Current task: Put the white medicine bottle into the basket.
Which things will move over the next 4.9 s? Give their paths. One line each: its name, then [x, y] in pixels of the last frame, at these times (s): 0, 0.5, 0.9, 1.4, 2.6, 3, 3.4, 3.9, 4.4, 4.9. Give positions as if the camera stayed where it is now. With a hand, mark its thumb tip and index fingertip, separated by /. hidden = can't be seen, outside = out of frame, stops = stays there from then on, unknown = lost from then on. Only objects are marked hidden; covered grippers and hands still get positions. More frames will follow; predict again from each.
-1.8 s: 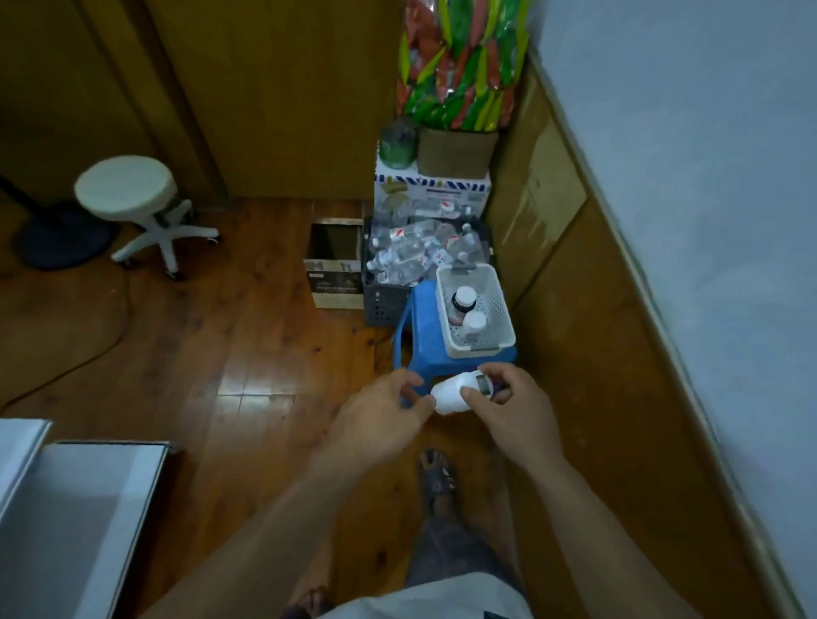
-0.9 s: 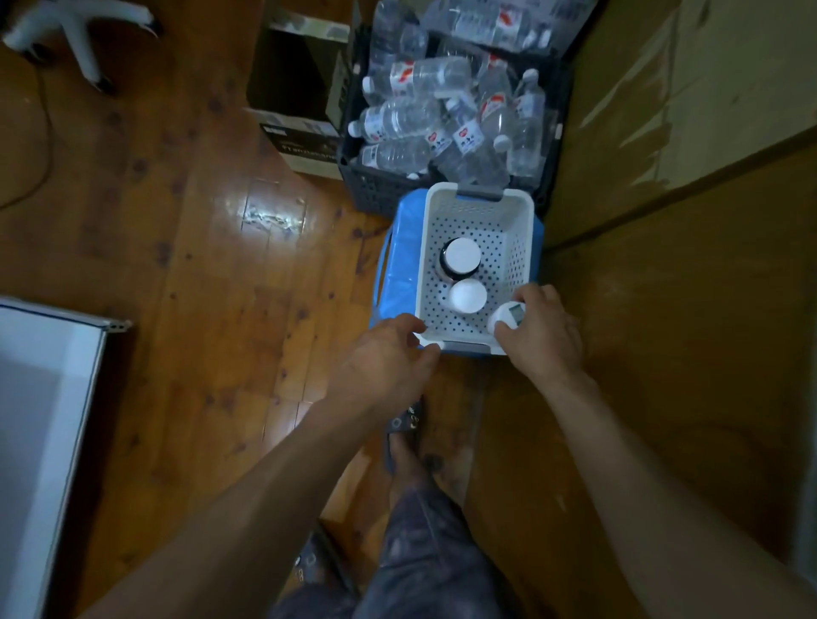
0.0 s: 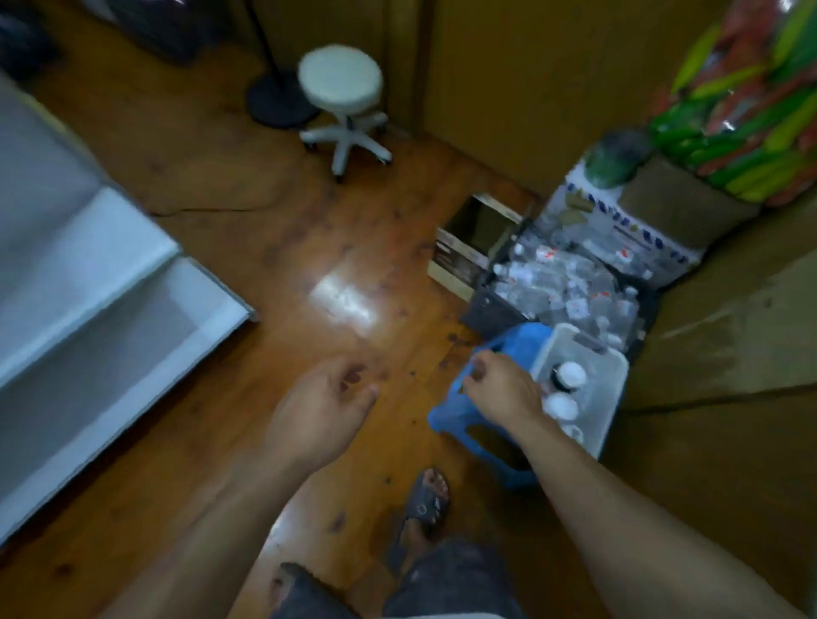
left hand: [366, 381]/[356, 362] outside unknown
right hand: [452, 373]/[461, 358] outside unknown

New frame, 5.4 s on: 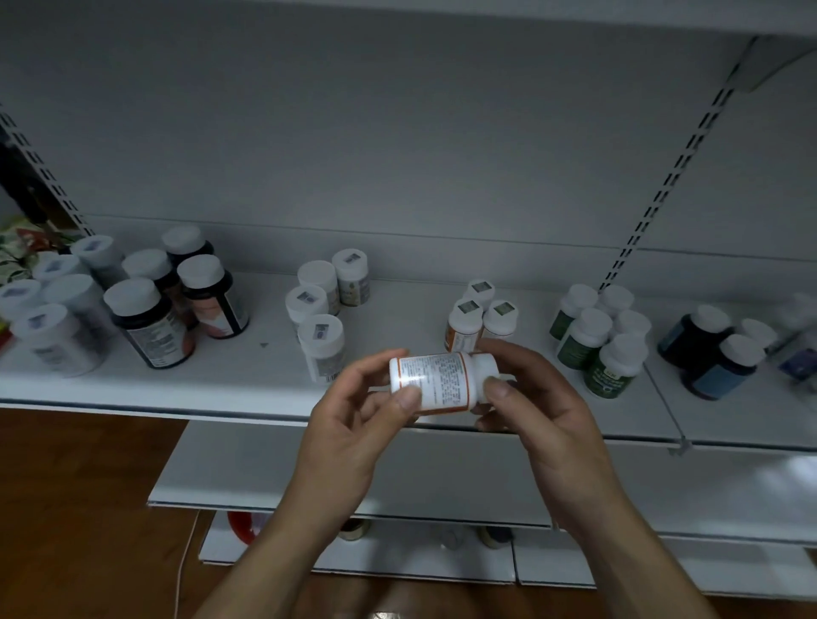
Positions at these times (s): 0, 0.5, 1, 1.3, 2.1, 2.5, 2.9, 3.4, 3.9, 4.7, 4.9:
white medicine bottle with orange label: [443, 382] [443, 377] [449, 377] [452, 372] [494, 386] [641, 440] outside hidden hidden hidden hidden
left hand: [417, 396]/[410, 355] [424, 397]/[414, 350] [436, 394]/[423, 351] [440, 396]/[423, 345] [482, 409]/[479, 369] [611, 414]/[629, 444] outside unknown
right hand: [485, 386]/[474, 349] [478, 366]/[474, 346] [493, 367]/[475, 343] [491, 359]/[477, 341] [532, 361]/[525, 360] [706, 422]/[680, 399] outside unknown

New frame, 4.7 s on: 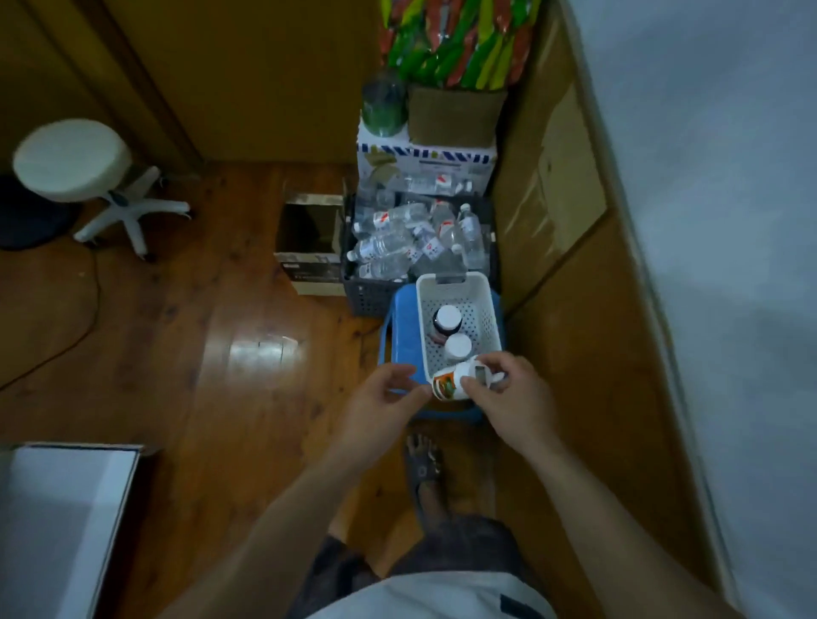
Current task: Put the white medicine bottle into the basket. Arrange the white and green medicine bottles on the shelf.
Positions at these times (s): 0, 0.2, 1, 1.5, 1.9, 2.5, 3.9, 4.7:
white medicine bottle with orange label: [461, 380] [469, 346] [438, 359] hidden hidden hidden hidden hidden
left hand: [430, 380]/[419, 367] [447, 334]/[433, 324] [417, 353]/[402, 348] [360, 398]/[344, 385] outside unknown
right hand: [464, 372]/[475, 353] [460, 346]/[466, 327] [437, 361]/[435, 349] [402, 366]/[397, 348] outside unknown

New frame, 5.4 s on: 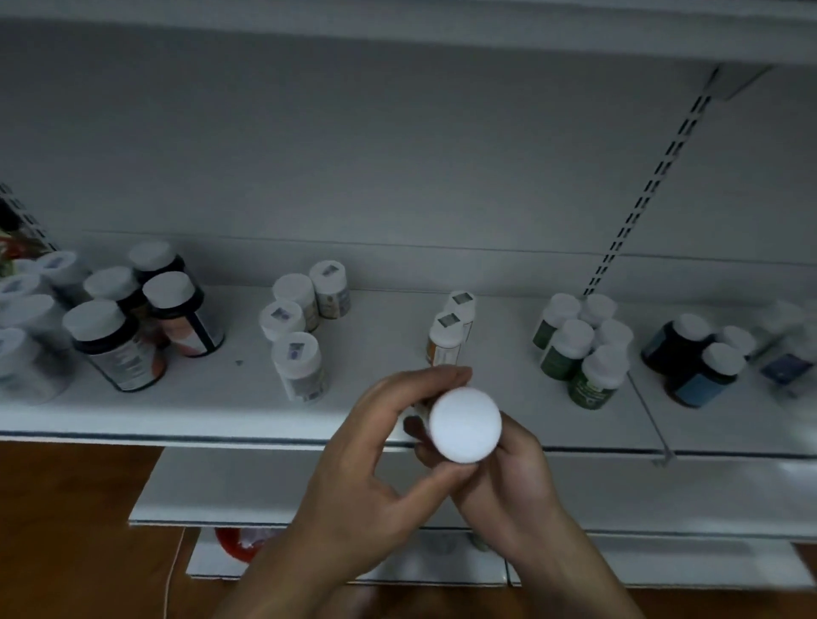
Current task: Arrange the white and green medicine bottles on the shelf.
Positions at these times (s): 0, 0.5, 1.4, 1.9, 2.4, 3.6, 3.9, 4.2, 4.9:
white medicine bottle with orange label: [462, 425] [432, 393] [493, 379] [495, 360] [489, 362] [486, 374] [446, 387] [407, 397] [410, 321]
white medicine bottle with orange label: [446, 338] [446, 338] [446, 338] [446, 338] [446, 338] [446, 338] [446, 338] [446, 338] [477, 363]
left hand: [471, 455]/[465, 364] [430, 408]/[414, 342] [459, 412]/[448, 349] [468, 382]/[453, 343] [458, 378]/[446, 336] [456, 378]/[453, 368] [458, 415]/[441, 373] [422, 419]/[403, 385] [425, 340]/[412, 316]
right hand: [464, 397]/[427, 385] [492, 393]/[474, 371] [521, 382]/[501, 366] [522, 377]/[511, 340] [512, 373]/[504, 343] [507, 357]/[502, 349] [459, 358]/[462, 345] [440, 344]/[468, 330] [467, 374]/[486, 360]

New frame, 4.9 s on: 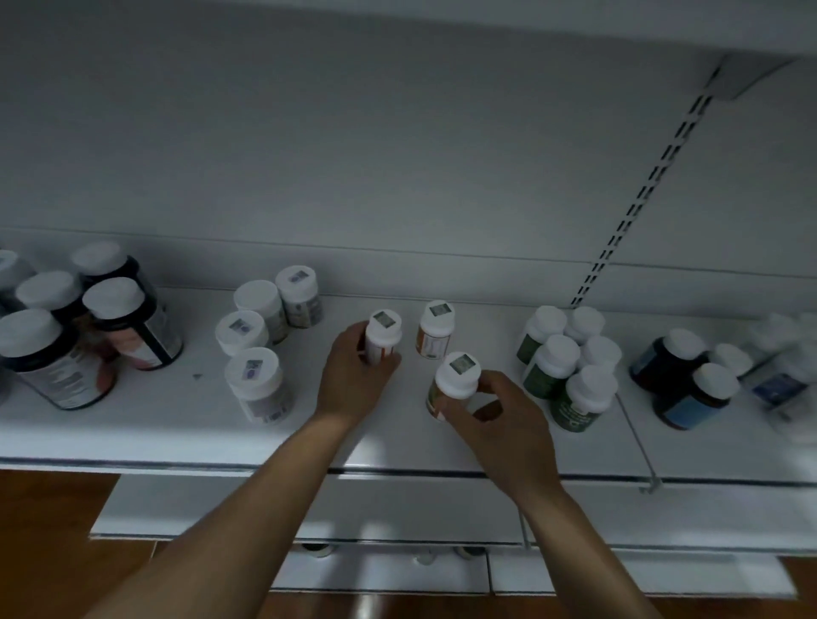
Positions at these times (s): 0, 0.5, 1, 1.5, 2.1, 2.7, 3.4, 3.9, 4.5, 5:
white medicine bottle with orange label: [382, 336] [397, 327] stops
white medicine bottle with orange label: [453, 383] [447, 393] [444, 402] [434, 406] [461, 410] [462, 406] [465, 406] [472, 402] [468, 401] [446, 409]
left hand: [399, 355]/[386, 329] [428, 452]/[410, 379] [438, 436]/[425, 367] [446, 436]/[419, 359] [453, 426]/[427, 364] [438, 400]/[425, 363] [422, 400]/[424, 365] [448, 412]/[430, 367] [420, 391]/[434, 396] [460, 434]/[440, 375]
right hand: [440, 398]/[462, 381] [430, 415]/[448, 382] [431, 436]/[445, 372] [473, 394]/[431, 384] [497, 403]/[476, 380] [487, 391]/[482, 369] [491, 387]/[486, 364] [503, 379]/[489, 365] [487, 382]/[482, 365] [442, 388]/[450, 372]

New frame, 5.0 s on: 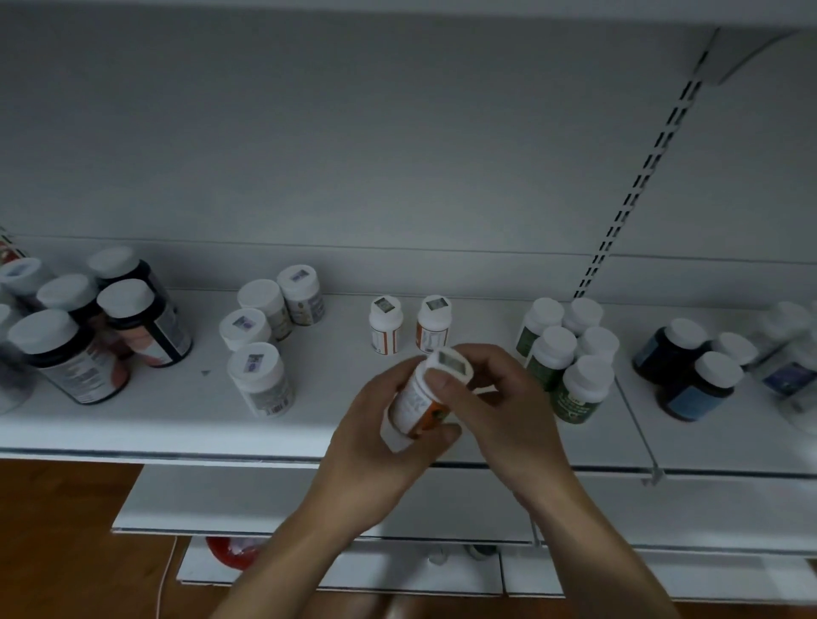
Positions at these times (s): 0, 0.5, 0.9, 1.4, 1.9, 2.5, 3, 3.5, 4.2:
white medicine bottle with orange label: [429, 393] [369, 397] [382, 340] stops
white medicine bottle with orange label: [433, 323] [435, 319] [447, 352] [425, 383] [436, 395] [445, 396] [424, 395] [437, 400] [440, 399]
left hand: [449, 420]/[429, 364] [391, 409]/[372, 377] [399, 357]/[383, 332] [440, 435]/[423, 368] [441, 428]/[423, 362] [455, 427]/[426, 348] [423, 414]/[393, 338] [418, 420]/[406, 361] [407, 395]/[411, 368]
right hand: [430, 375]/[438, 360] [418, 330]/[449, 297] [427, 365]/[445, 339] [396, 408]/[416, 353] [409, 419]/[431, 355] [466, 391]/[419, 374] [470, 390]/[438, 362] [449, 375]/[440, 372] [460, 393]/[453, 369]

